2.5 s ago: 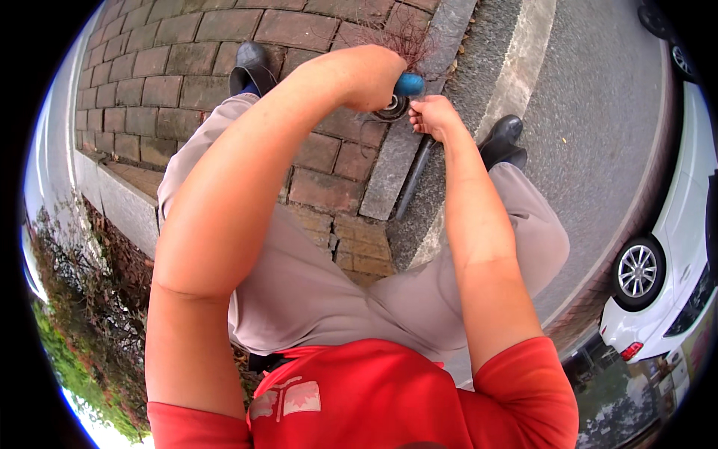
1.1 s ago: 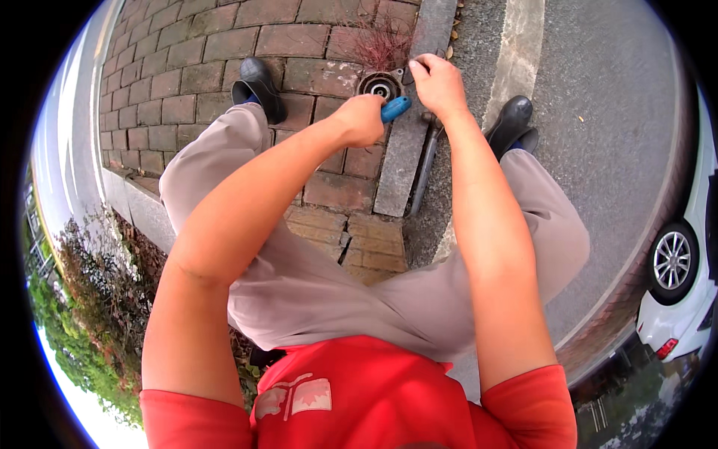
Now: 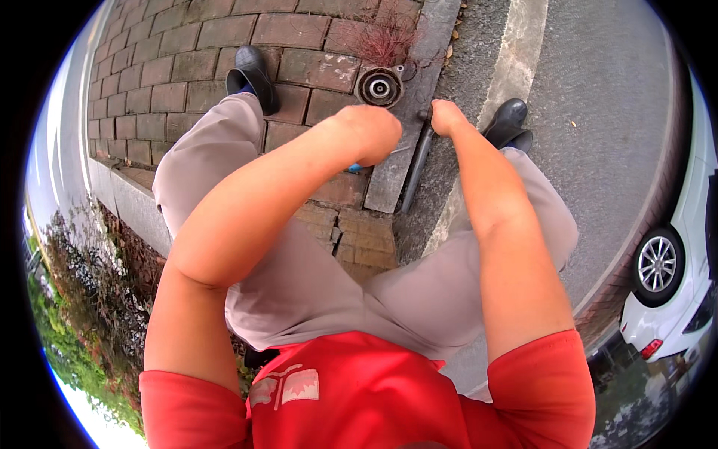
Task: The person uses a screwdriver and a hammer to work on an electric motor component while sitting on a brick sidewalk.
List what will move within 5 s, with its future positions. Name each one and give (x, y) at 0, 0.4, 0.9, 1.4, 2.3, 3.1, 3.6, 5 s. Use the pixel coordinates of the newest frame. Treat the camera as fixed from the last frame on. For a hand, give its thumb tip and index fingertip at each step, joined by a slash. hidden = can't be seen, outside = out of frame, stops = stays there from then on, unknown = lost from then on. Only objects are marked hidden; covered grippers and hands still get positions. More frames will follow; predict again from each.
blue-handled screwdriver: (355, 168) (354, 171) (368, 159) (380, 151) (406, 135) (407, 139) (410, 119) (403, 129)
left hand: (378, 156)/(373, 142) (362, 13)/outside (355, 15)/(334, 10) (342, 18)/(328, 19) (358, 26)/outside (366, 26)/outside (371, 30)/(372, 1) (377, 32)/outside
right hand: (436, 116)/(434, 114) (367, 172)/(374, 166) (369, 168)/(368, 164) (405, 163)/(400, 156) (400, 100)/(405, 120) (410, 99)/(403, 117) (406, 97)/(409, 107) (404, 90)/(410, 93)

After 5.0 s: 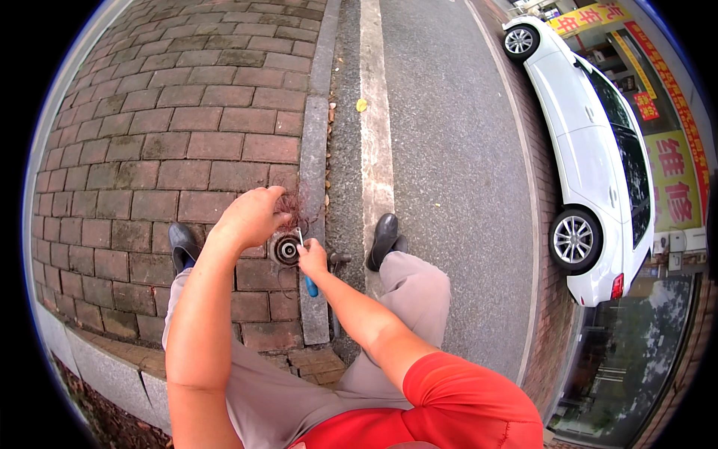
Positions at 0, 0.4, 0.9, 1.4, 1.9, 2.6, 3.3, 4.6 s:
blue-handled screwdriver: (309, 273) (306, 273) (316, 271) (310, 269) (302, 265) (312, 270) (309, 281) (356, 232)
left hand: (285, 219)/(280, 193) (281, 220)/(276, 193) (285, 234)/(271, 226) (290, 264)/(264, 237) (294, 263)/(270, 238) (299, 270)/(272, 237) (299, 265)/(282, 239) (274, 226)/(269, 226)
right hand: (300, 243)/(305, 243) (292, 253)/(300, 249) (303, 240)/(303, 253) (300, 236)/(299, 253) (300, 229)/(296, 245) (300, 235)/(298, 252) (302, 247)/(300, 264) (333, 212)/(334, 211)

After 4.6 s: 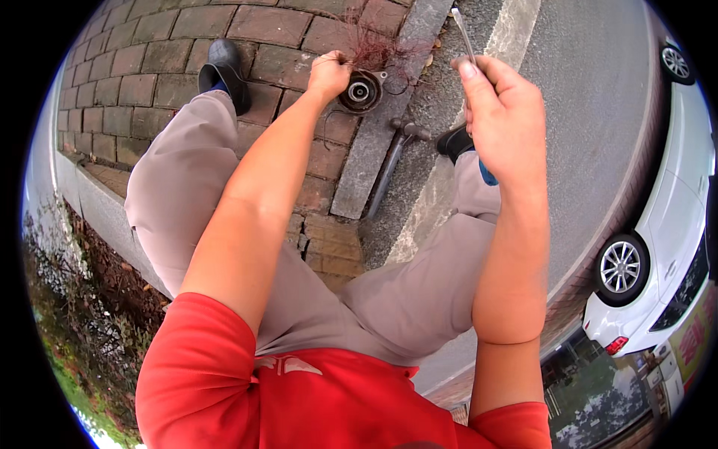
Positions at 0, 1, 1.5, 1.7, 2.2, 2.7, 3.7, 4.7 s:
blue-handled screwdriver: (479, 118) (412, 92) (405, 100) (401, 99) (390, 120) (370, 119) (390, 115) (386, 104)
left hand: (355, 65)/(349, 63) (370, 24)/(356, 2) (335, 37)/(332, 4) (327, 42)/(321, 9) (347, 42)/(336, 16) (349, 38)/(335, 24) (352, 43)/(329, 32) (347, 45)/(334, 29)
right hand: (460, 70)/(459, 72) (393, 88)/(400, 87) (379, 76)/(387, 78) (377, 74)/(386, 76) (361, 103)/(368, 106) (346, 101)/(354, 99) (360, 95)/(363, 94) (361, 81)/(371, 87)

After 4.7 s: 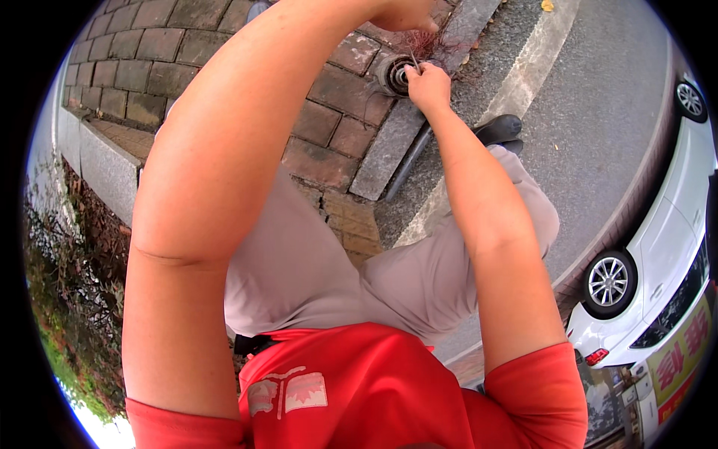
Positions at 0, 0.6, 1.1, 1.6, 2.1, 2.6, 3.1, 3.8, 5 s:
blue-handled screwdriver: (426, 92) (415, 104) (417, 105) (414, 104) (411, 101) (414, 105) (446, 106) stops
left hand: (425, 31)/(410, 12) (428, 26)/(400, 13) (430, 31)/(409, 18) (427, 31)/(408, 16) (430, 34)/(415, 13) (416, 32)/(393, 19) (415, 29)/(398, 12) (422, 58)/(396, 44) (422, 61)/(398, 42)
right hand: (406, 66)/(413, 74) (390, 72)/(392, 76) (403, 76)/(403, 84) (399, 73)/(399, 80) (400, 72)/(400, 81) (390, 83)/(391, 81) (429, 84)/(435, 95) (409, 78)/(426, 90) (411, 92)/(426, 98)

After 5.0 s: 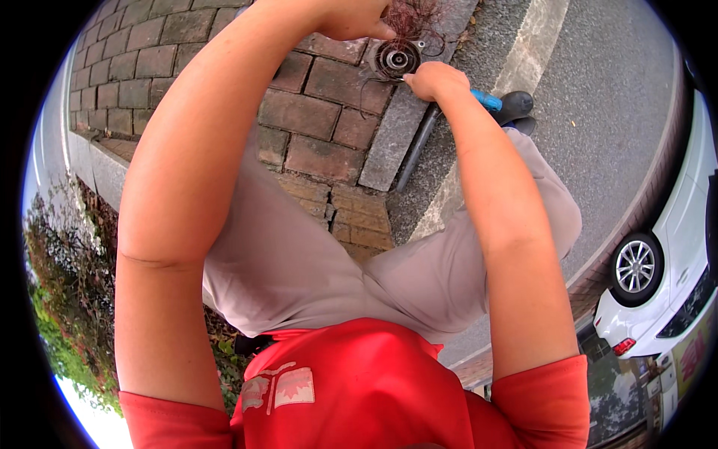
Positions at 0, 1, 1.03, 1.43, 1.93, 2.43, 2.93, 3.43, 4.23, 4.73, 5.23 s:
blue-handled screwdriver: (452, 91) (463, 84) (461, 82) (455, 79) (453, 78) (449, 87) (449, 81) (452, 76) (451, 83) (440, 85) (443, 88)
left hand: (398, 38)/(374, 24) (400, 37)/(380, 24) (399, 37)/(378, 24) (400, 31)/(381, 19) (406, 33)/(387, 21) (403, 30)/(383, 20) (406, 29)/(385, 18) (403, 28)/(384, 18) (401, 21)/(397, 14) (397, 43)/(382, 27) (361, 128)/(358, 115)
right hand: (407, 77)/(425, 81) (421, 62)/(439, 75) (419, 64)/(437, 76) (424, 76)/(427, 78) (418, 77)/(424, 79) (405, 84)/(428, 88) (406, 86)/(422, 86) (410, 79)/(426, 77) (402, 84)/(430, 86) (393, 81)/(420, 86) (394, 72)/(418, 84)

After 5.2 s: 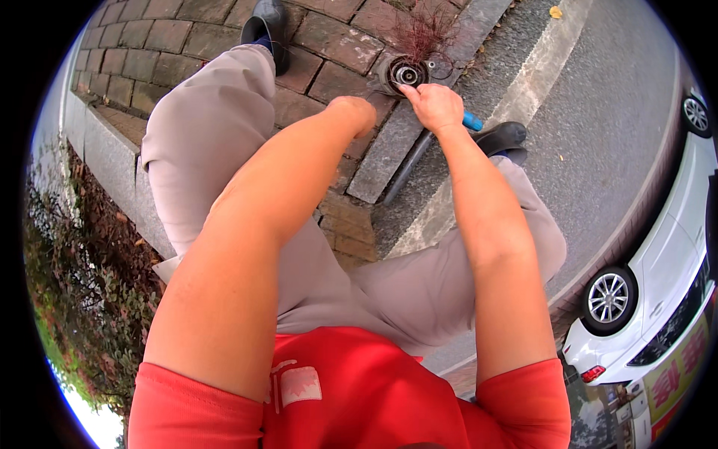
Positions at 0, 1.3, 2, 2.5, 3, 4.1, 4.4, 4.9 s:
blue-handled screwdriver: (444, 109) (439, 103) (441, 98) (421, 116) (414, 114) (432, 117) (432, 105) (421, 115)
left hand: (359, 137)/(356, 124) (399, 96)/(384, 58) stops
right hand: (400, 87)/(420, 102) (399, 88)/(404, 69) (398, 85)/(412, 75) (398, 86)/(401, 78) (404, 86)/(407, 79) (404, 94)/(409, 96) (409, 87)/(417, 86) (402, 74)/(403, 84)

